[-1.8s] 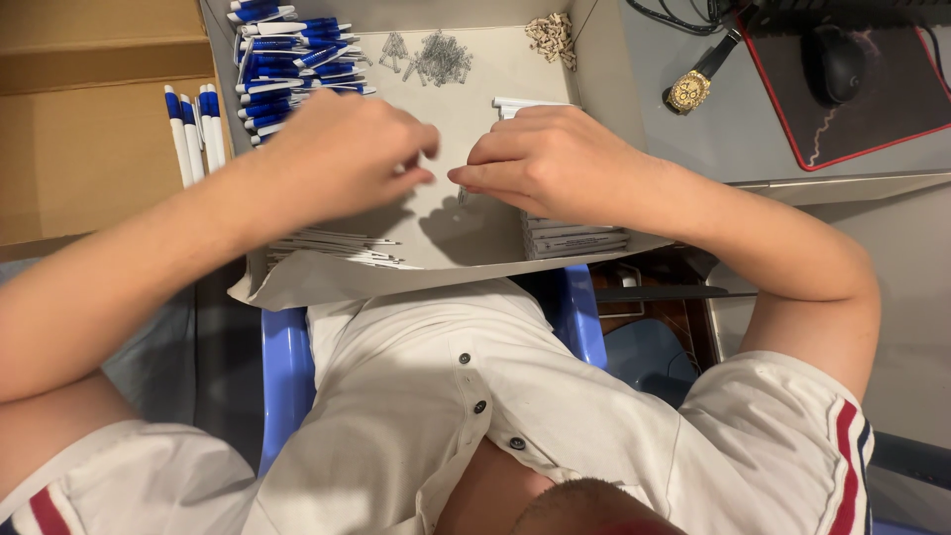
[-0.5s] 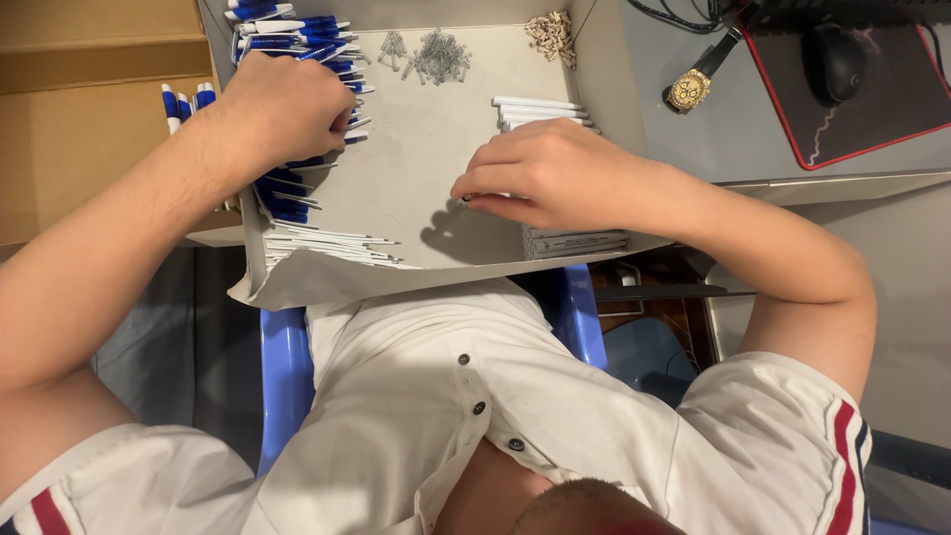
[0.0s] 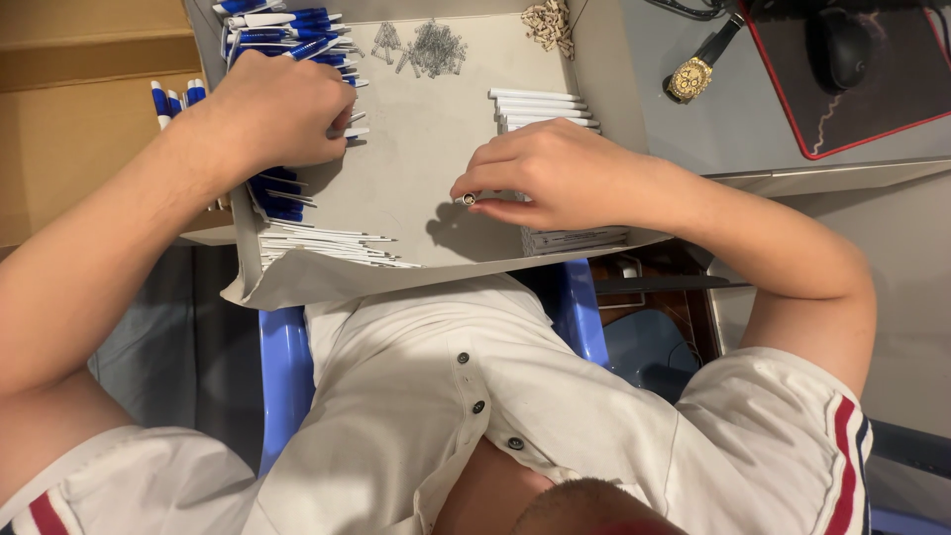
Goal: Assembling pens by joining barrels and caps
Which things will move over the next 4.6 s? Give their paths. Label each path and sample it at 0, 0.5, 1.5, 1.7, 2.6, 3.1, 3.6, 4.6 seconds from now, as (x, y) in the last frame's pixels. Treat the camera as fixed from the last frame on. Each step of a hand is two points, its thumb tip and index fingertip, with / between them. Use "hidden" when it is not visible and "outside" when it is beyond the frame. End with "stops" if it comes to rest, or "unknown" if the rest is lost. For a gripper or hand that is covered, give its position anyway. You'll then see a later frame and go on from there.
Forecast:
white pen barrel: (484, 196) (509, 183) (510, 175) (509, 177) (531, 190) (509, 202) (503, 198) (505, 186)
blue pen cap with white clip: (348, 134) (375, 127) (430, 166) (432, 173) (449, 194) (398, 209) (400, 213) (417, 196)
left hand: (328, 131)/(324, 134) (384, 133)/(374, 110) (428, 171)/(423, 156) (437, 180)/(426, 166) (456, 209)/(452, 182) (412, 218)/(420, 195) (411, 217)/(429, 192) (429, 201)/(443, 182)
right hand: (475, 204)/(457, 194) (485, 173)/(458, 169) (471, 172)/(456, 156) (468, 181)/(458, 160) (479, 202)/(495, 167) (565, 204)/(558, 181) (551, 188)/(543, 185) (551, 172)/(536, 183)

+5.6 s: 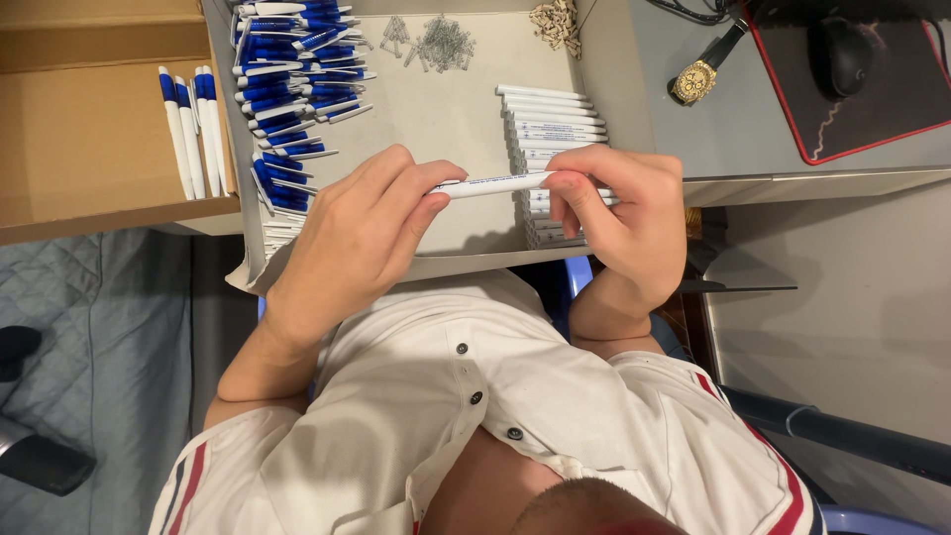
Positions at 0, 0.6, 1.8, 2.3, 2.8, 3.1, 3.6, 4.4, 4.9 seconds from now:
white pen barrel: (510, 183) (511, 178) (514, 186) (508, 192) (508, 203) (512, 208) (516, 197) (507, 186) (507, 192)
blue pen cap with white clip: (432, 190) (424, 187) (416, 193) (417, 194) (421, 212) (423, 216) (423, 205) (398, 196) (410, 203)
left hand: (441, 195)/(456, 176) (438, 193)/(449, 177) (424, 200)/(447, 158) (423, 199)/(440, 173) (428, 219)/(450, 201) (428, 223)/(449, 213) (434, 210)/(449, 187) (421, 195)/(431, 189) (436, 209)/(442, 192)
right hand: (560, 164)/(550, 192) (546, 183)/(532, 171) (562, 177)/(549, 191) (558, 186)/(551, 200) (557, 185)/(547, 198) (567, 193)/(547, 197) (568, 195)/(557, 203) (551, 182)/(550, 175) (568, 173)/(553, 195)

